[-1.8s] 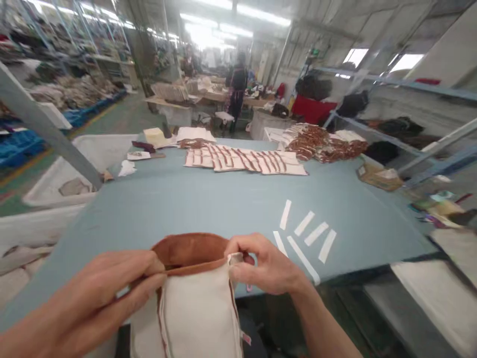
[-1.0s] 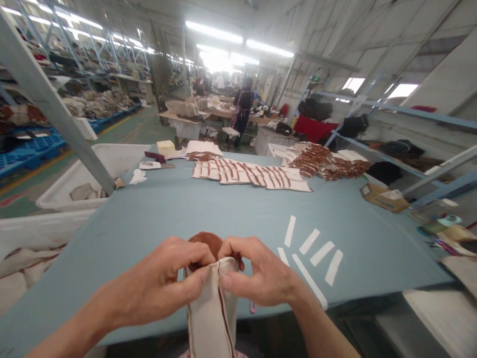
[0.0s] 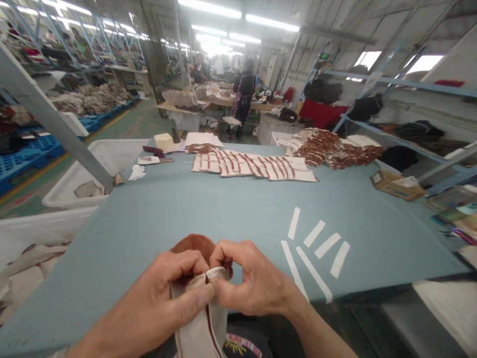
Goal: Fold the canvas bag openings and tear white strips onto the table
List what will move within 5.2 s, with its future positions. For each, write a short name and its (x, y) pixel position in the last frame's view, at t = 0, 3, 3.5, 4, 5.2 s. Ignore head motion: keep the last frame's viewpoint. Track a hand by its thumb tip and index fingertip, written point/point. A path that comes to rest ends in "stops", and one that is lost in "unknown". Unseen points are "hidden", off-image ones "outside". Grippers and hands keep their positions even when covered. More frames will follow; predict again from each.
cream canvas bag with brown lining: (200, 301) hidden hidden (210, 250) (187, 277)
white strip: (292, 266) (285, 246) (280, 235) (238, 229) (210, 262)
right hand: (214, 287)/(221, 281) (284, 247)/(288, 246) (280, 231)/(279, 238) (247, 231)/(248, 237) (207, 238)/(210, 256)

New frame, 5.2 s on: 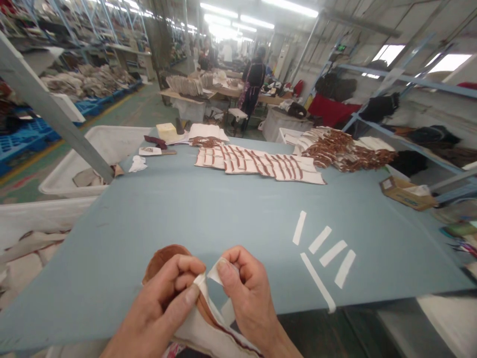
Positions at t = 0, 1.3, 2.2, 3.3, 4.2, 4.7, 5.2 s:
cream canvas bag with brown lining: (195, 313) (187, 285) (186, 277) (190, 281) (178, 289) (185, 273) (188, 267)
white strip: (222, 290) (219, 276) (221, 267) (223, 314) (189, 316) (187, 313) (187, 317)
left hand: (207, 280)/(202, 283) (200, 259)/(191, 285) (205, 257)/(203, 272) (203, 280)/(198, 291) (190, 268)/(183, 283) (179, 277)/(187, 287) (175, 275)/(185, 286)
right hand: (219, 260)/(220, 277) (213, 267)/(211, 280) (211, 261)/(211, 265) (193, 283)/(208, 280) (184, 278)/(187, 252) (186, 277)/(202, 279) (197, 279)/(200, 280)

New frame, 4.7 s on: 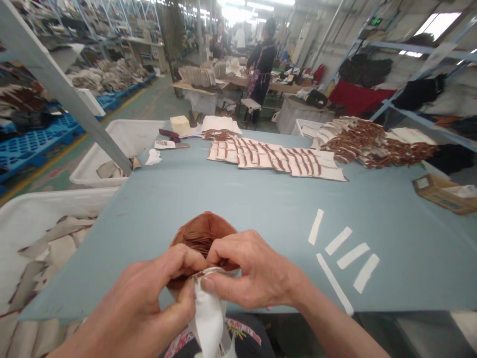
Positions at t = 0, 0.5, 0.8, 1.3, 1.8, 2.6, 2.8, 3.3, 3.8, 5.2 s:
cream canvas bag with brown lining: (204, 273) (207, 266) (205, 260) (207, 266) (214, 277) (223, 284) (221, 293) (220, 302) (165, 303) hidden
white strip: (209, 316) (207, 318) (207, 321) (212, 321) (211, 335) (217, 346) (217, 340) outside hidden hidden
left hand: (199, 277)/(207, 289) (194, 274)/(204, 285) (195, 282)/(213, 292) (209, 285)/(221, 284) (208, 289)/(209, 300) (227, 284)/(202, 315) (221, 281)/(198, 309) (234, 319)/(194, 321) outside unknown
right hand: (206, 278)/(222, 282) (216, 279)/(219, 281) (216, 296)/(218, 290) (219, 282)/(224, 282) (228, 304)/(232, 303) (231, 305)/(233, 303) (228, 290)/(240, 310) (230, 322)/(232, 334) (171, 356)/(199, 349) (231, 271)/(233, 283)

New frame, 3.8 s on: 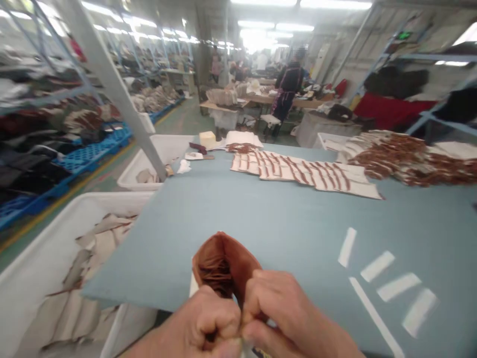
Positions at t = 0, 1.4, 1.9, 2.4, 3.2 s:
long row of overlapping canvas bags: (277, 168) (277, 168) (277, 168) (277, 168) (267, 166)
right hand: (237, 323)/(251, 330) (257, 278)/(257, 292) unknown

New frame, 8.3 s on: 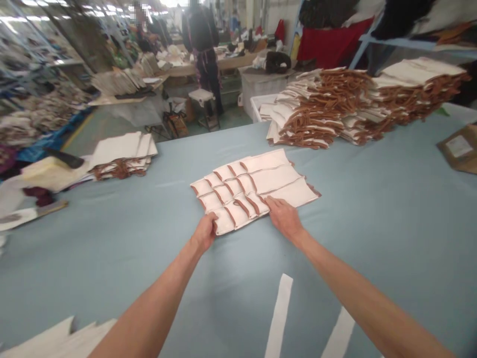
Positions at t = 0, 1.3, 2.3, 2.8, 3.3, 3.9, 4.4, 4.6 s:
short stack of overlapping canvas bags: (252, 191) outside outside outside stops
cream canvas bag with brown lining: (292, 195) outside outside outside outside outside hidden hidden
right hand: (272, 209)/(264, 200) outside outside outside outside outside unknown

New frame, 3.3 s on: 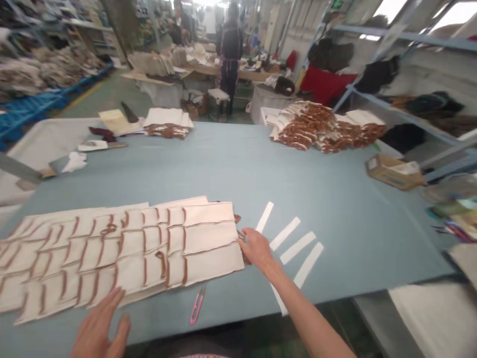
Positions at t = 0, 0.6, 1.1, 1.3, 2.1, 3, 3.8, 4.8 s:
cream canvas bag with brown lining: (215, 264) (201, 260) (210, 254) (204, 275) outside outside (171, 346) (217, 339)
right hand: (237, 238)/(240, 233) (197, 247)/(202, 243) (229, 233)/(231, 232) (217, 242)/(221, 244) outside outside (179, 345)/(185, 337) (193, 317)/(198, 313)

